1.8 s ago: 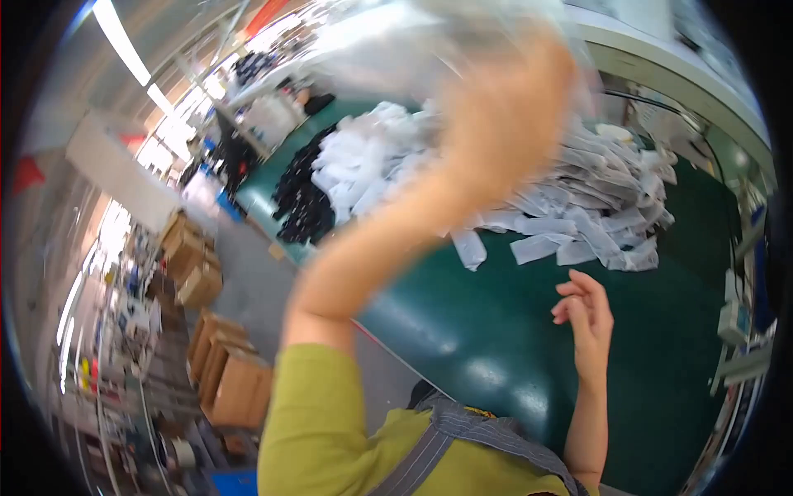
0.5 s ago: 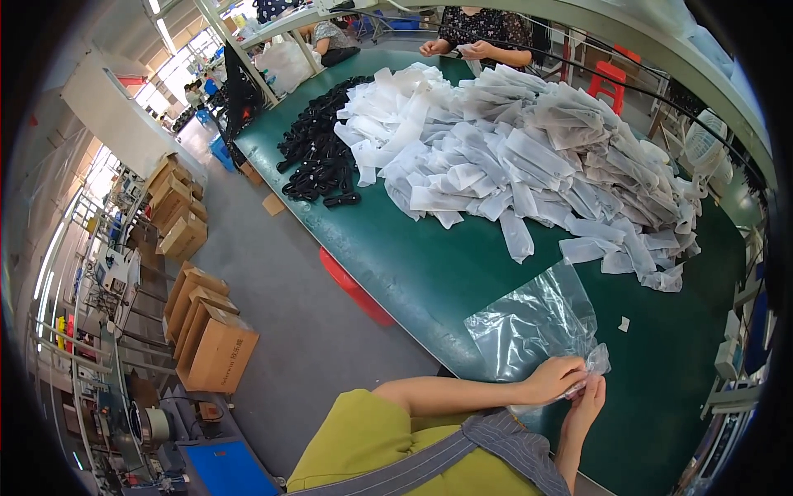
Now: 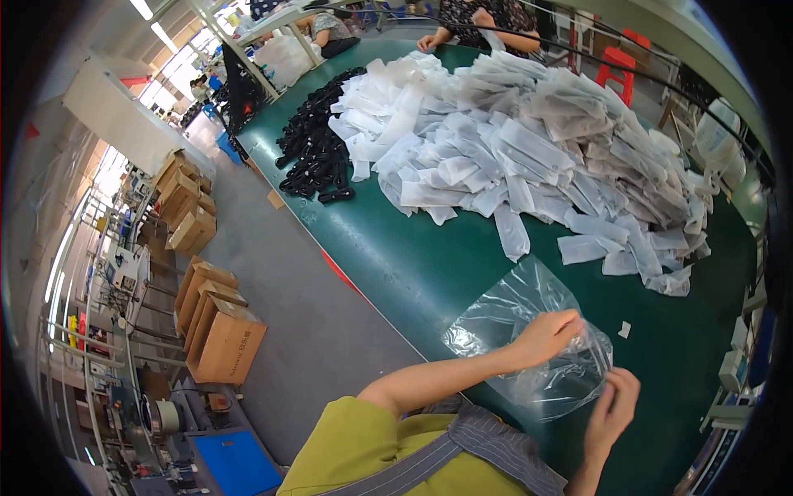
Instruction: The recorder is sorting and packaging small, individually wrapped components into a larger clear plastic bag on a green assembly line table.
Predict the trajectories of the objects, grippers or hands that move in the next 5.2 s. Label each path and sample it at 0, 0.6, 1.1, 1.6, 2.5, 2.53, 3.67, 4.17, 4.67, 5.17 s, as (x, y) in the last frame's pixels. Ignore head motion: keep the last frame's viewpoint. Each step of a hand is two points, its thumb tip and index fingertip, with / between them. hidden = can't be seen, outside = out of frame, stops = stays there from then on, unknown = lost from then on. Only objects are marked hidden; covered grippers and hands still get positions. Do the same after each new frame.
large clear plastic bag: (530, 341) (531, 303) (525, 324) stops
bundle of white wrapped components: hidden hidden hidden hidden hidden hidden (609, 323) (593, 314) (593, 337) (577, 370)
left hand: (579, 325)/(576, 329) (569, 383)/(571, 378) (566, 339)/(580, 317) (627, 279)/(655, 242) (618, 355)/(639, 321) (617, 358)/(639, 323) (557, 361)/(584, 338) (589, 301)/(590, 295) (553, 329)/(555, 317) (565, 333)/(562, 334)
right hand: (609, 385)/(609, 374) (497, 328)/(511, 289) (675, 320)/(674, 310) (688, 190)/(691, 179) (691, 244)/(698, 241) (691, 243)/(698, 239) (655, 302)/(668, 289) (591, 313)/(606, 287) (603, 356)/(599, 354) (615, 337)/(606, 340)

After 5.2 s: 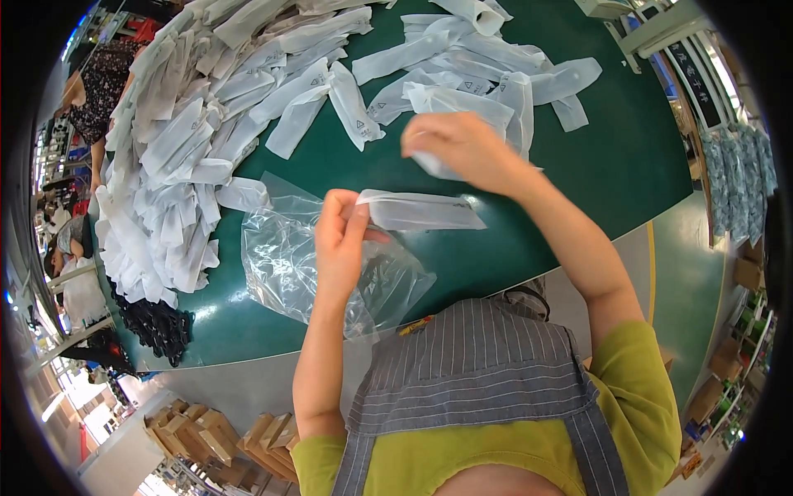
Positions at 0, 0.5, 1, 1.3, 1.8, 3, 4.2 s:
large clear plastic bag: (325, 260) (325, 260) (325, 260) (325, 260) (325, 260) (325, 260) (425, 207)
bundle of white wrapped components: (419, 211) (430, 218) (442, 195) (481, 214) (482, 212) (468, 151) (341, 197)
left hand: (367, 200)/(369, 202) (441, 235)/(449, 216) (448, 220)/(455, 198) (465, 235)/(475, 202) (468, 244)/(476, 194) (485, 187)/(452, 129) (548, 320)/(564, 301)
right hand: (414, 140)/(415, 149) (471, 190)/(452, 169) (478, 142)/(464, 124) (486, 158)/(473, 139) (487, 144)/(482, 137) (516, 192)/(516, 165) (372, 238)/(346, 170)

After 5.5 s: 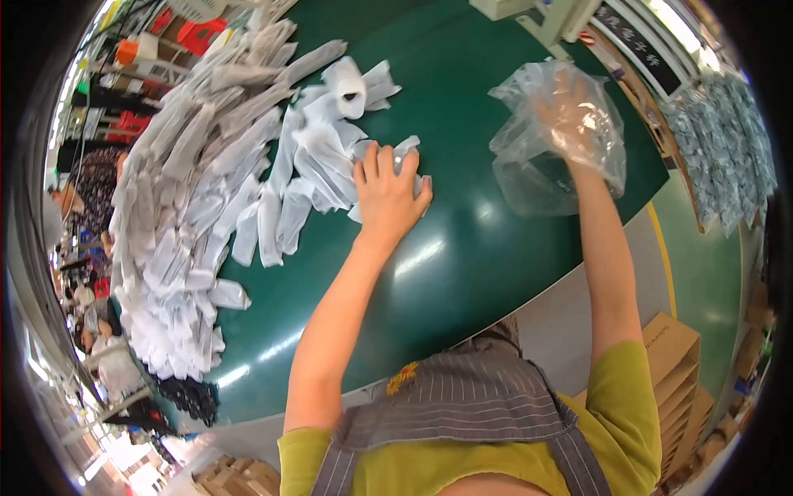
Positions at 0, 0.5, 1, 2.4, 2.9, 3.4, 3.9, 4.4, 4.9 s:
large clear plastic bag: (558, 136) (554, 156) (511, 104) stops
bundle of white wrapped components: (555, 105) (538, 107) stops
bundle of white wrapped components: (394, 174) (345, 253) (338, 263) (348, 287) (376, 286) (371, 292) (371, 297) (368, 294) (381, 316)
left hand: (422, 180)/(413, 154) (352, 281)/(320, 248) (335, 277)/(307, 261) (363, 303)/(363, 286) (393, 297)/(380, 283) (390, 309)/(370, 288) (392, 312)/(364, 285) (389, 315)/(366, 288) (398, 334)/(375, 307)
right hand: (537, 95)/(559, 69) (531, 228)/(522, 208) (373, 229)/(343, 220) (387, 268)/(365, 256) (331, 168)/(345, 152) (314, 273)/(317, 265) (340, 225)/(329, 208) (392, 240)/(370, 219) (330, 293)/(323, 282)

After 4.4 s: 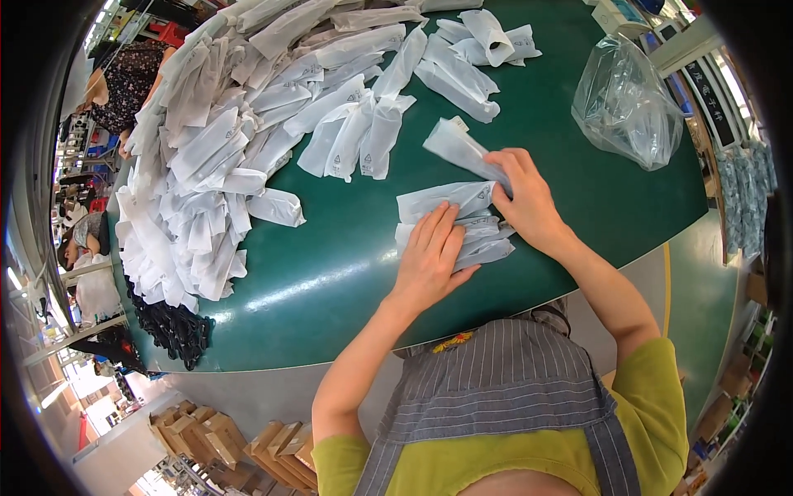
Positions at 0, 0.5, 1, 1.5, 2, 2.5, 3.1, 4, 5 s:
large clear plastic bag: (626, 103) (626, 103) (626, 103) (626, 103) (626, 103) (645, 115) (669, 144) (652, 166) (629, 122)
bundle of white wrapped components: (456, 236) (465, 262) (475, 245) (484, 217) (569, 214) (642, 204) (652, 171) (624, 137) (618, 124)
left hand: (469, 264)/(461, 227) (472, 286)/(463, 249) (476, 273)/(475, 226) (489, 253)/(478, 207) (552, 273)/(551, 228) (616, 126)/(609, 126) (672, 207)/(685, 198) (682, 265)/(687, 261) (514, 64)/(495, 33)
right hand: (500, 185)/(487, 157) (408, 227)/(404, 214) (496, 172)/(483, 154) (525, 199)/(514, 186) (547, 250)/(565, 189) (642, 255)/(634, 185) (641, 204)/(656, 163) (583, 149)/(604, 113) (733, 236)/(725, 228)

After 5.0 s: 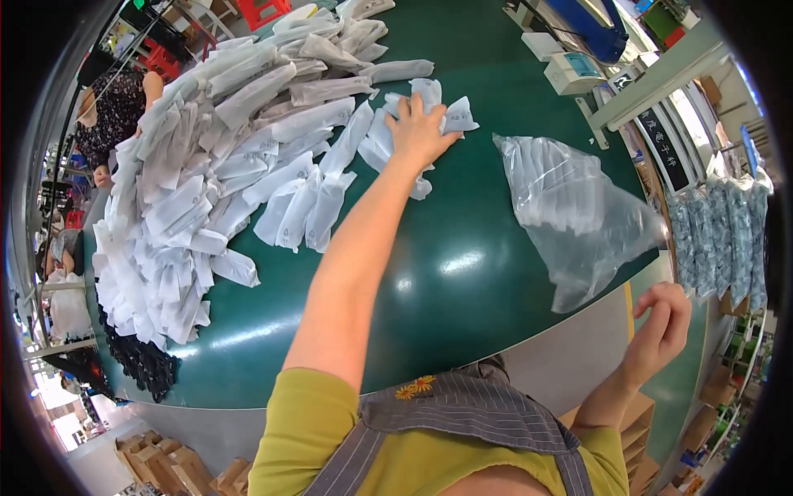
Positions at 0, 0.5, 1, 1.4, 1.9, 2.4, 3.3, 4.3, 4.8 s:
bundle of white wrapped components: (396, 155) (369, 230) (375, 275) (356, 301) (374, 337) (371, 332) (393, 311) (403, 318) (403, 309)
left hand: (459, 130)/(443, 99) (400, 187)/(378, 173) (322, 284)/(326, 258) (325, 305)/(324, 297) (335, 337)/(327, 327) (386, 349)/(390, 335) (407, 321)/(400, 298) (418, 332)/(411, 309) (419, 330)/(406, 295)
right hand: (663, 297)/(654, 290) (677, 450)/(637, 457) (531, 443)/(540, 419) (404, 427)/(357, 391) (348, 270)/(347, 267) (379, 321)/(370, 299) (434, 252)/(418, 237) (360, 308)/(363, 299) (348, 230)/(344, 220)

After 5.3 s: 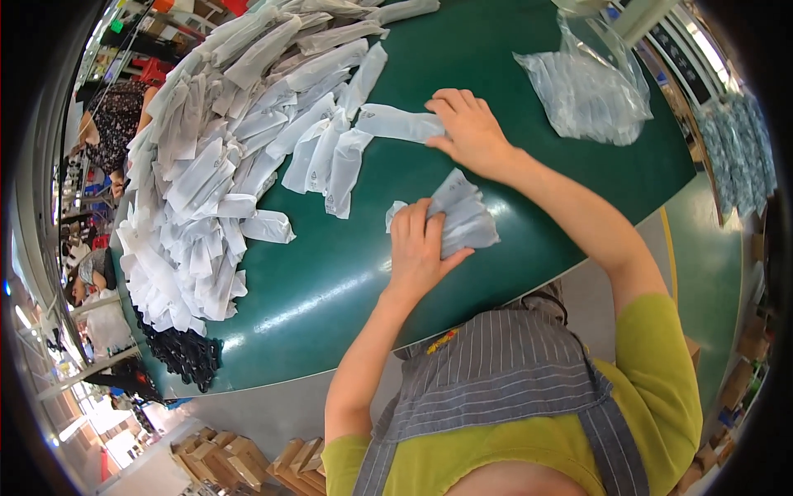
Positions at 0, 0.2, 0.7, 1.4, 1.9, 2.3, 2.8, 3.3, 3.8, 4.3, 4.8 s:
large clear plastic bag: (589, 84) (589, 84) (589, 84) (589, 84) (576, 78) (604, 92) (594, 115) (563, 116) (548, 107) stops
bundle of white wrapped components: (449, 219) (452, 227) (464, 243) (566, 192) (610, 186) (623, 147) (603, 107) (580, 98) stops
white wrapped component: (346, 172) (346, 172) (346, 172) (346, 172) (346, 172) (346, 172) (346, 172) (346, 172) (376, 223) (391, 250) (425, 235)
white wrapped component: (325, 154) (325, 154) (325, 154) (325, 154) (325, 154) (325, 154) (325, 154) (325, 154) (369, 208) (385, 217) (385, 217)
white wrapped component: (302, 156) (302, 156) (302, 156) (302, 156) (302, 156) (302, 156) (302, 156) (302, 156) (345, 198) (361, 197) (361, 197)
left hand: (463, 248)/(439, 213) (467, 254)/(443, 210) (477, 274)/(459, 224) (554, 261)/(539, 209) (542, 29)/(514, 26) (588, 124)/(596, 107) (597, 174)/(629, 156) (409, 157)/(379, 117) (412, 205)/(398, 168) (383, 269)/(354, 248) (438, 258)/(421, 231)
right hand: (431, 129)/(432, 122) (443, 89)/(446, 83) (478, 172)/(470, 151) (546, 226)/(564, 174) (596, 225)/(598, 158) (612, 169)/(613, 124) (586, 94)/(610, 67) (582, 147)/(591, 115) (468, 190)/(451, 179) (433, 238)/(431, 216) (440, 192)/(447, 185)

